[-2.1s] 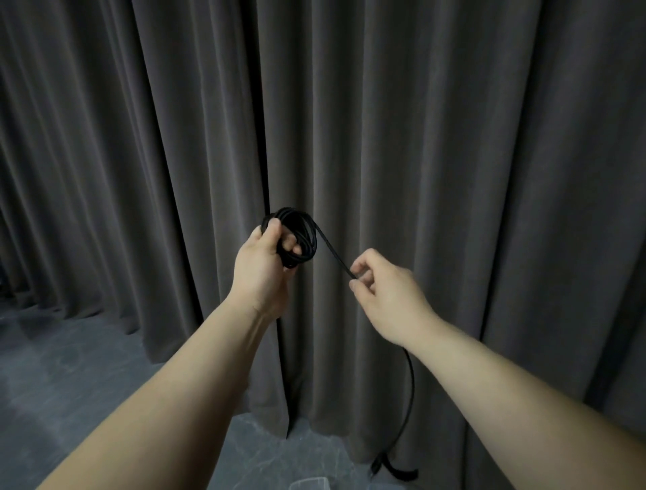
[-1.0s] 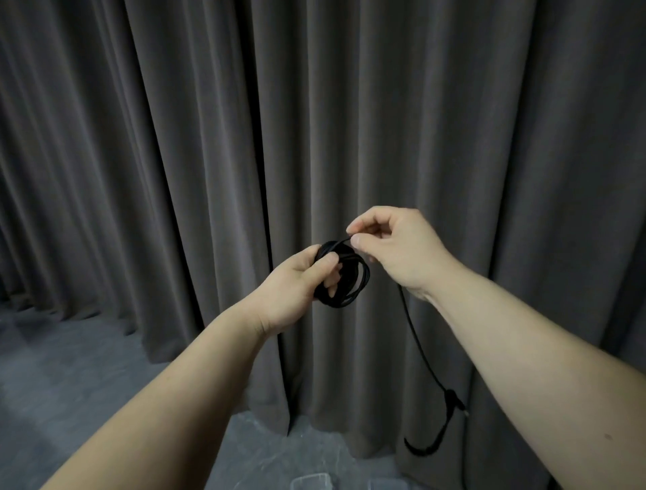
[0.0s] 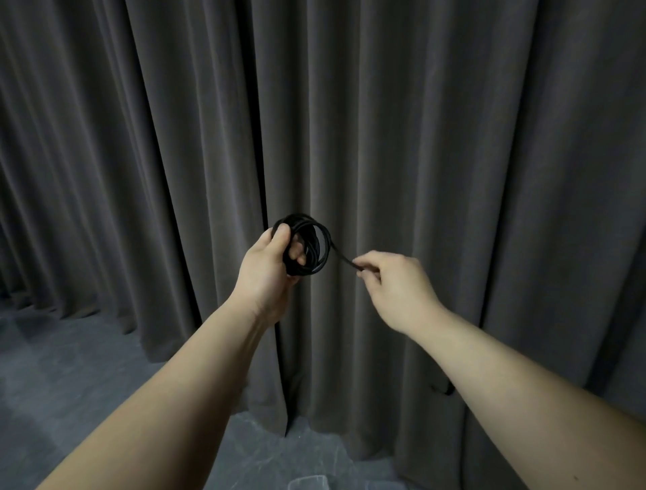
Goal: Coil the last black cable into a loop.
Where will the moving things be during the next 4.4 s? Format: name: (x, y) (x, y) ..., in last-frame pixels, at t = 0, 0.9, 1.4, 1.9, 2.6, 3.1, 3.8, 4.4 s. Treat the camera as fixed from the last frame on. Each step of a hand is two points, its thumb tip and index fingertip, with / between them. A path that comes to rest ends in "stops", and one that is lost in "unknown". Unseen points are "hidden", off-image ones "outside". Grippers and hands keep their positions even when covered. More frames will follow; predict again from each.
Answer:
black USB cable with strap: (303, 243) (314, 267) (335, 284) (328, 267) (336, 257) (333, 262) (335, 263) (336, 251)
left hand: (288, 225)/(299, 230) (311, 244)/(321, 254) (330, 262)/(330, 272) (311, 238)/(309, 259) (305, 228)/(328, 246) (334, 252)/(334, 268) (329, 259)/(333, 260) (313, 247)/(315, 245)
right hand: (368, 265)/(349, 256) (328, 270)/(306, 272) (342, 256)/(345, 256) (353, 256)/(349, 257) (333, 257)/(335, 228) (341, 251)/(331, 228) (339, 254)/(332, 226) (331, 250)/(339, 232)

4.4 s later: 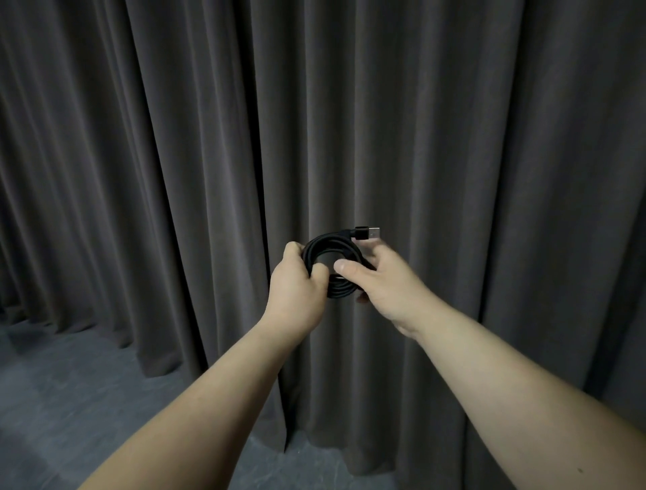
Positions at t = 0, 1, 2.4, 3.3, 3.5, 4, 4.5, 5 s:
black USB cable with strap: (335, 264) (339, 263) (348, 261) (319, 267) (326, 272) (320, 267) (326, 274) (326, 274)
left hand: (313, 260)/(315, 258) (322, 264)/(320, 263) (320, 219)/(331, 256) (300, 223)/(304, 254) (316, 226)/(315, 255) (304, 226)/(312, 254) (312, 232)/(317, 261) (310, 232)/(316, 260)
right hand: (330, 263)/(338, 245) (344, 259)/(342, 240) (353, 236)/(344, 233) (358, 263)/(356, 268) (366, 239)/(369, 251) (337, 274)/(338, 268) (339, 263)/(347, 264) (345, 258)/(355, 259)

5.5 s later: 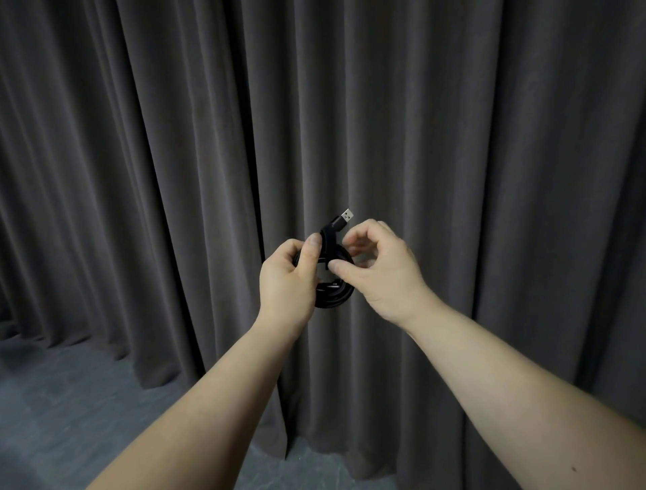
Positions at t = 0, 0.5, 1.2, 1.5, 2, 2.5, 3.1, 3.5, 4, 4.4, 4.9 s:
black USB cable with strap: (329, 273) (335, 270) (334, 270) (333, 269) (341, 279) (344, 289) (340, 282) (339, 281) (336, 287) (336, 268) (335, 264)
left hand: (313, 232)/(317, 261) (326, 227)/(333, 250) (323, 229)/(331, 253) (315, 227)/(324, 250) (334, 235)/(343, 255) (339, 254)/(337, 274) (335, 250)/(338, 261) (325, 244)/(335, 257) (331, 252)/(339, 256) (327, 232)/(335, 240) (329, 232)/(334, 234)
right hand: (331, 265)/(341, 247) (331, 267)/(324, 260) (346, 240)/(332, 235) (349, 234)/(339, 232) (363, 230)/(364, 224) (371, 223)/(369, 223) (362, 224)/(356, 225) (363, 235)/(355, 237) (371, 219)/(366, 221) (347, 239)/(338, 242) (350, 243)/(337, 227)

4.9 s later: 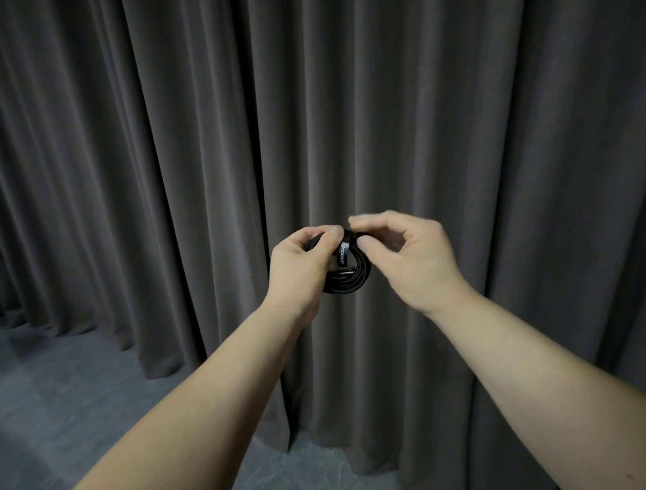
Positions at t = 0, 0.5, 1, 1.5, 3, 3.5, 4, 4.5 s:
black USB cable with strap: (343, 264) (350, 270) (358, 266) (363, 279) (339, 260) (333, 254) (324, 250) (327, 257)
left hand: (337, 229)/(342, 231) (342, 233)/(351, 237) (347, 232)/(362, 243) (354, 250)/(363, 245) (346, 264)/(353, 253) (338, 257)/(343, 247) (329, 252)/(331, 245) (348, 255)/(331, 251)
right hand: (360, 241)/(346, 224) (350, 256)/(353, 238) (357, 244)/(379, 232) (359, 267)/(379, 250) (365, 248)/(360, 241) (350, 252)/(351, 240) (356, 242)/(348, 229) (353, 252)/(354, 247)

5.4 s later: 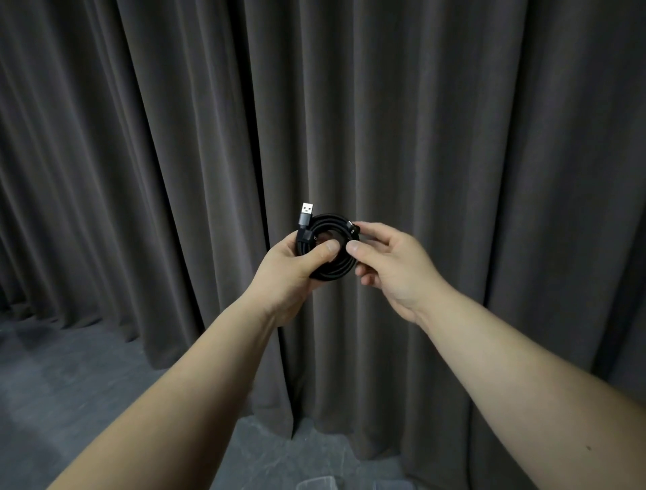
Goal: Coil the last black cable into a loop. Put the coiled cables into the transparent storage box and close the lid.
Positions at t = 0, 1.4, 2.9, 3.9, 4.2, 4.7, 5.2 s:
black USB cable with strap: (327, 247) (331, 362) outside outside outside outside outside
left hand: (335, 244)/(337, 234) (324, 361)/(318, 340) outside outside outside outside outside
right hand: (347, 245)/(345, 224) (342, 360)/(344, 349) outside outside outside outside outside

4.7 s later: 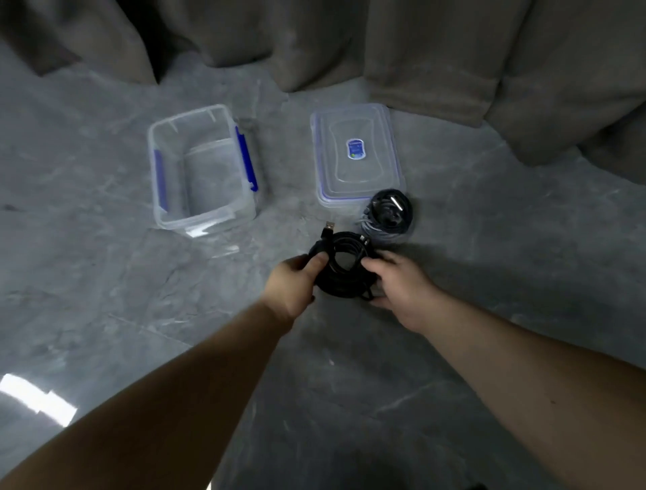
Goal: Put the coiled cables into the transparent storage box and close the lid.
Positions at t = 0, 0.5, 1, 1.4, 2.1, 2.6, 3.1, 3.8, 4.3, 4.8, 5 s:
black USB cable with strap: (345, 259) (203, 161) (158, 100) (184, 129) (198, 143) (194, 142) stops
black coiled cable: (342, 272) (197, 176) (157, 115) (186, 143) (203, 157) stops
bundle of black and gray coiled cables: (388, 215) (388, 215) (388, 215) (388, 215) (388, 215) (388, 215) (388, 215) (388, 215) (378, 214) (217, 127) (171, 146)
left hand: (322, 251)/(326, 256) (167, 152)/(183, 161) (122, 95)/(138, 110) (161, 130)/(173, 138) (175, 145)/(182, 150) (184, 148)/(170, 138) (183, 123)/(167, 104) (364, 206)/(341, 193) (366, 209)/(367, 208) (198, 119)/(209, 122) (153, 139)/(167, 143)
right hand: (360, 257)/(355, 252) (217, 155)/(211, 156) (173, 85)/(175, 88) (197, 111)/(201, 111) (209, 133)/(216, 128) (206, 139)/(208, 124) (203, 108)/(213, 84) (410, 198)/(419, 192) (391, 204)/(394, 197) (224, 104)/(248, 108) (191, 131)/(200, 125)

